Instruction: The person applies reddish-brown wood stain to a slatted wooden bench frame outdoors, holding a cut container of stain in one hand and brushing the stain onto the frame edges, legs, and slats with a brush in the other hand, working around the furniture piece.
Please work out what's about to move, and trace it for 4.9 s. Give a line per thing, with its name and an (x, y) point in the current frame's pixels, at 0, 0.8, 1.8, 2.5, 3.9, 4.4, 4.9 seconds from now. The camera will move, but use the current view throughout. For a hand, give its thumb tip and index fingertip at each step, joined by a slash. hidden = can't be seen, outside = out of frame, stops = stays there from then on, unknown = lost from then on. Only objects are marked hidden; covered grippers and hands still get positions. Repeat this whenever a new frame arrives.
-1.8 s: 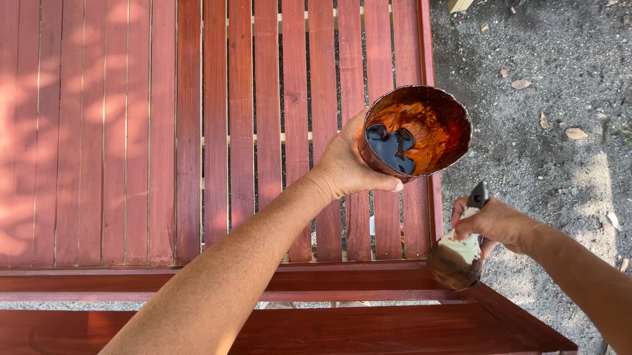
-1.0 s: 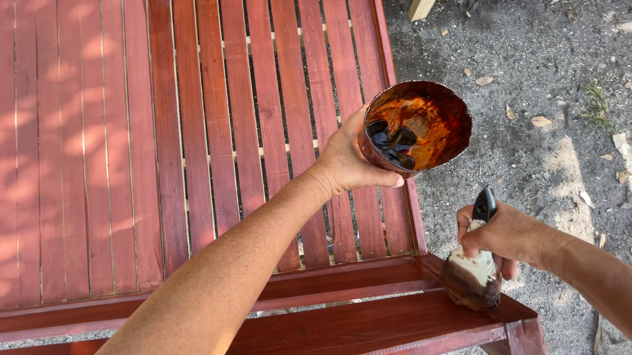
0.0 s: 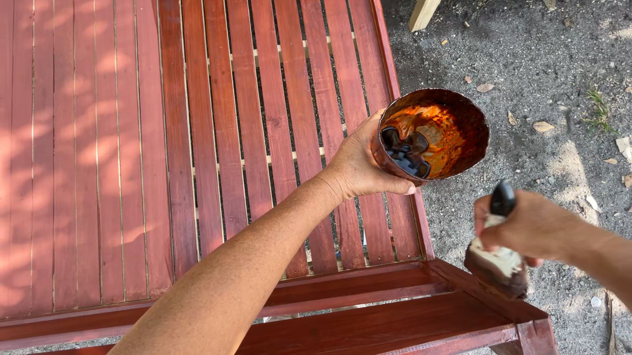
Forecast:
cut plastic stain container: (431, 136) (396, 145) (377, 150) (387, 148) (288, 150) (216, 166) (365, 232)
cloth-wrapped brush with black handle: (499, 248) (444, 266) (415, 253) (455, 255) (323, 290) (304, 275) (517, 246)
left hand: (413, 193)/(410, 109) (383, 196)/(374, 123) (368, 200)/(353, 132) (378, 200)/(365, 128) (275, 223)/(271, 112) (211, 244)/(194, 126) (357, 310)/(347, 188)
right hand: (483, 246)/(486, 239) (448, 275)/(436, 265) (408, 243)/(412, 237) (460, 262)/(450, 256) (306, 279)/(321, 268) (296, 261)/(306, 257) (511, 235)/(519, 229)

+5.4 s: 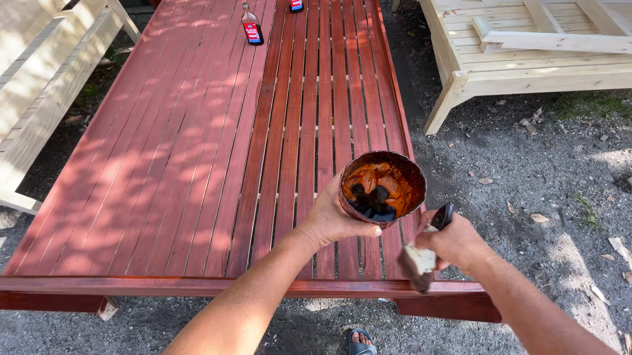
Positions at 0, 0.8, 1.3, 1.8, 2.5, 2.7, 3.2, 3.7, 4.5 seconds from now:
cut plastic stain container: (382, 188) (383, 212) (389, 230) (414, 260) (435, 288) (428, 290) (410, 282) (371, 271) (344, 256)
cloth-wrapped brush with black handle: (424, 251) (471, 273) (512, 333) (461, 316) (473, 315) (435, 321) (456, 319) (388, 315) (374, 304)
left hand: (380, 234)/(368, 168) (373, 262)/(370, 189) (380, 280)/(377, 204) (412, 317)/(397, 235) (440, 350)/(412, 260) (433, 352)/(402, 261) (417, 344)/(388, 259) (386, 329)/(352, 255) (359, 313)/(328, 240)
right hand: (420, 244)/(419, 242) (471, 269)/(474, 268) (517, 328)/(516, 334) (445, 320)/(456, 321) (452, 313)/(459, 315) (426, 320)/(434, 320) (440, 312)/(450, 313) (375, 326)/(379, 322) (374, 316)/(372, 312)

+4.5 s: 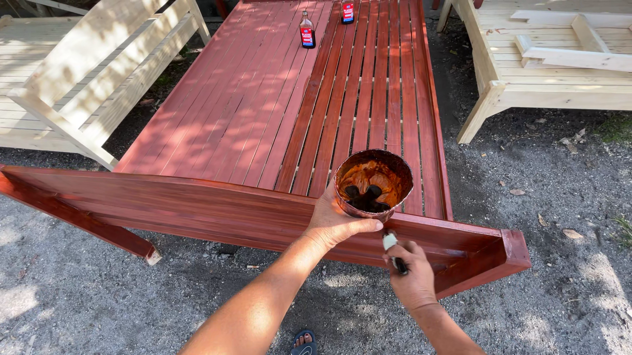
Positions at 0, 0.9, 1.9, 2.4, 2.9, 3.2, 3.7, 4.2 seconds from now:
cut plastic stain container: (373, 183) (353, 179) (274, 107) (130, 110) outside outside outside outside
cloth-wrapped brush with black handle: (393, 248) (378, 162) (266, 100) (114, 104) outside outside outside outside
left hand: (381, 226)/(361, 174) (351, 205)/(340, 148) (278, 137)/(273, 105) (142, 136)/(123, 104) outside outside outside outside
right hand: (392, 260)/(390, 255) (386, 185)/(379, 174) (280, 115)/(260, 110) (129, 116)/(104, 107) outside outside outside outside

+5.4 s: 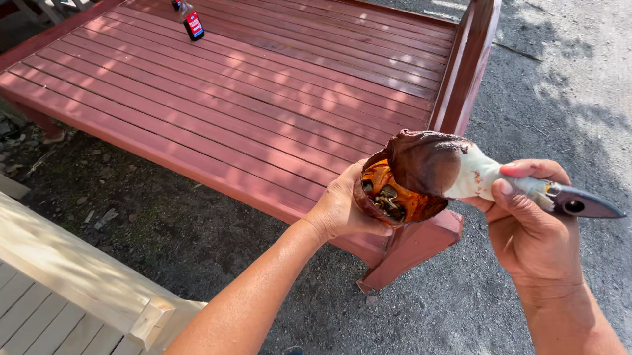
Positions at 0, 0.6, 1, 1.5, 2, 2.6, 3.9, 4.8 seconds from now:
cut plastic stain container: (395, 192) (391, 210) (390, 213) (376, 203) (383, 199) (391, 190) (394, 188) (379, 180)
cloth-wrapped brush with black handle: (484, 177) (508, 258) (445, 295) (405, 270) (424, 255) (431, 244) (451, 237) (432, 238)
left hand: (392, 229)/(390, 164) (392, 250)/(390, 203) (392, 241)/(381, 201) (380, 229)/(367, 196) (387, 226)/(376, 193) (394, 215)/(382, 183) (401, 214)/(390, 183) (389, 206)/(372, 174)
right hand: (506, 176)/(511, 171) (526, 280)/(540, 280) (435, 297)/(438, 303) (397, 284)/(396, 279) (420, 263)/(417, 257) (417, 255)/(416, 251) (441, 246)/(438, 243) (421, 242)/(423, 242)

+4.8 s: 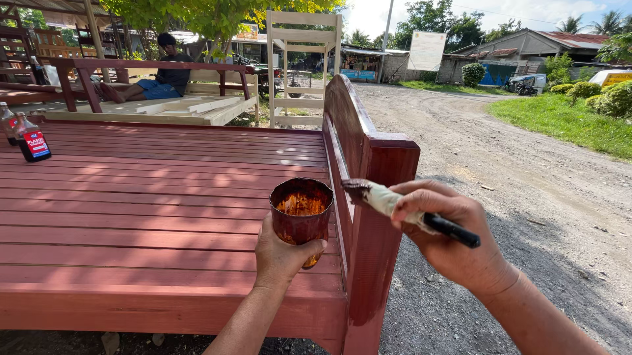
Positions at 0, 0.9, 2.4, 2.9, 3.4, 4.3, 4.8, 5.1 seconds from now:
cut plastic stain container: (301, 214) (302, 227) (291, 275) (302, 298) (317, 353) outside outside outside
cloth-wrapped brush with black handle: (400, 207) (403, 313) (393, 342) (389, 333) (403, 349) outside outside (414, 334)
left hand: (326, 243)/(290, 212) (326, 258)/(289, 225) (315, 308)/(271, 272) (324, 336)/(278, 292) outside/(290, 337) outside outside/(331, 348) outside/(310, 342)
right hand: (389, 226)/(392, 218) (405, 337)/(405, 331) outside/(392, 353) (393, 354)/(389, 346) outside/(404, 353) outside outside outside

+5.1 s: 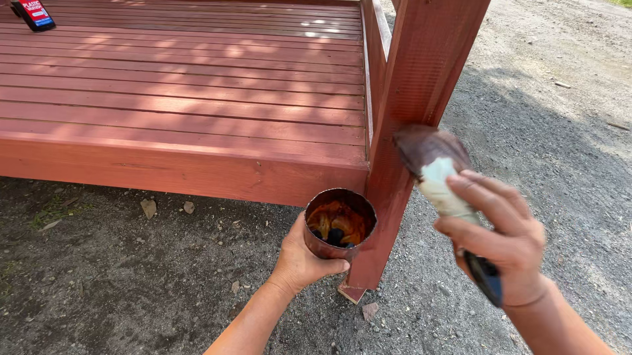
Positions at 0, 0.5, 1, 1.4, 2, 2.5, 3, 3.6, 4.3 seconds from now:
cut plastic stain container: (339, 225) (309, 231) (309, 238) (310, 243) (312, 251) (309, 251) (323, 249) (322, 236) (329, 244)
cloth-wrapped brush with black handle: (451, 197) (385, 278) (394, 260) (369, 274) (368, 288) (374, 313) (377, 302) (449, 206) (361, 313)
left hand: (346, 268)/(328, 210) (320, 272)/(300, 218) (322, 278)/(299, 226) (321, 282)/(299, 231) (323, 289)/(299, 244) (320, 290)/(296, 245) (334, 289)/(309, 241) (337, 276)/(310, 226) (338, 283)/(313, 238)
right hand: (442, 222)/(440, 224) (393, 293)/(383, 290) (397, 278)/(395, 268) (371, 288)/(367, 282) (375, 302)/(367, 294) (380, 324)/(366, 316) (384, 314)/(370, 303) (442, 238)/(439, 238) (364, 328)/(353, 326)

